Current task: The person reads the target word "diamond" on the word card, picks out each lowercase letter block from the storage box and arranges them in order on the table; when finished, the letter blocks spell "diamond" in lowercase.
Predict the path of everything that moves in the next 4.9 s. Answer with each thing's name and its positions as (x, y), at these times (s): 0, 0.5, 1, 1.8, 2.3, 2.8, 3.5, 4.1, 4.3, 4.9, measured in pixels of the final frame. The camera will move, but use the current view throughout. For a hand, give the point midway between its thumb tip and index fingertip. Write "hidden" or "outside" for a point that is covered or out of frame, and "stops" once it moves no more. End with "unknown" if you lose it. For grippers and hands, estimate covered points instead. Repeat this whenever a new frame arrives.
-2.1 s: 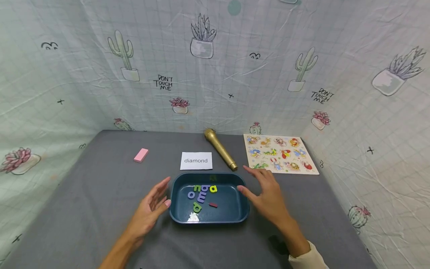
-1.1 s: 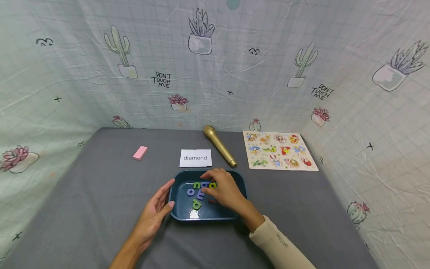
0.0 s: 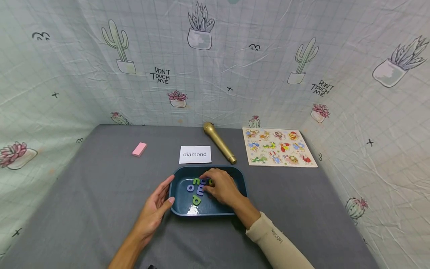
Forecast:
green letter d: (196, 200) (196, 200) (197, 201) (196, 194) (205, 187) (221, 179) (242, 175) (254, 177) (256, 178) (259, 184)
right hand: (199, 184) (193, 199) (192, 203) (192, 196) (203, 188) (218, 182) (239, 177) (252, 179) (254, 181) (257, 186)

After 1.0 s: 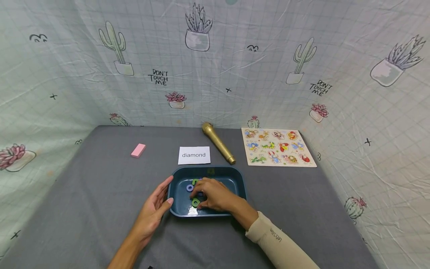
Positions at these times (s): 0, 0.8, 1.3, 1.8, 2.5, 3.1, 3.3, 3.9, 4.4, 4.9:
green letter d: (196, 202) (194, 195) (204, 188) (220, 180) (241, 175) (253, 177) (255, 179) (258, 184) stops
right hand: (191, 204) (191, 197) (202, 189) (217, 182) (238, 177) (250, 179) (253, 181) (256, 187) stops

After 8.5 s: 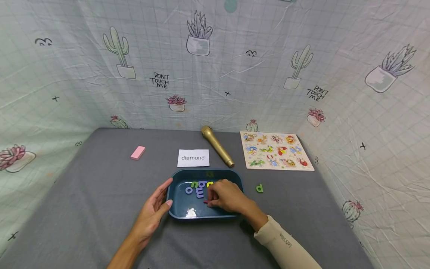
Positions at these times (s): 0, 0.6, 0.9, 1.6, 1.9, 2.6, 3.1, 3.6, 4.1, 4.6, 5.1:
red letter i: (207, 202) (206, 203) (206, 203) (207, 202) (208, 196) (222, 185) (239, 180) (255, 180) (266, 181) (268, 186) (267, 189)
right hand: (207, 205) (205, 204) (204, 205) (204, 205) (206, 198) (220, 188) (237, 182) (254, 183) (265, 183) (267, 187) (266, 191)

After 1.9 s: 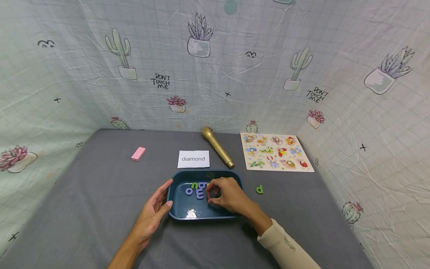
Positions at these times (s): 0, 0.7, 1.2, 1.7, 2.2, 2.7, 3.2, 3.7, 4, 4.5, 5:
red letter i: (208, 197) (222, 186) (239, 180) (255, 181) (266, 182) (267, 186) stops
right hand: (206, 198) (220, 189) (237, 183) (254, 183) (265, 184) (266, 188) (266, 192) (266, 192) (266, 192) (260, 181) (239, 183)

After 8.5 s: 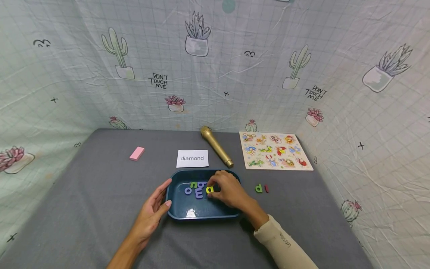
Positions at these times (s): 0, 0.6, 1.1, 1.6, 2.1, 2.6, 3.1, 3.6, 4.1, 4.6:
yellow letter a: (210, 190) (214, 181) (228, 175) (245, 173) (261, 174) (274, 178) (278, 184) (275, 188) stops
right hand: (206, 192) (211, 184) (225, 176) (242, 175) (259, 176) (272, 180) (276, 186) (273, 190) stops

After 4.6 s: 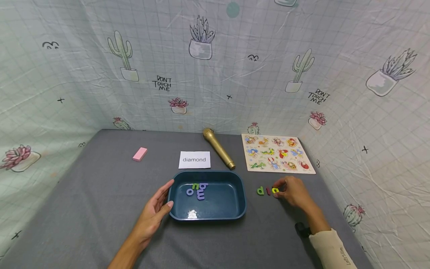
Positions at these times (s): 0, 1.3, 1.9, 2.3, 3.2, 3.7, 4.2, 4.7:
purple letter m: (200, 194) (200, 194) (200, 194) (200, 194) (201, 195) (203, 199) stops
right hand: (273, 193) (241, 180) (211, 188) (201, 190) (200, 197) (199, 200) (200, 205) (201, 204)

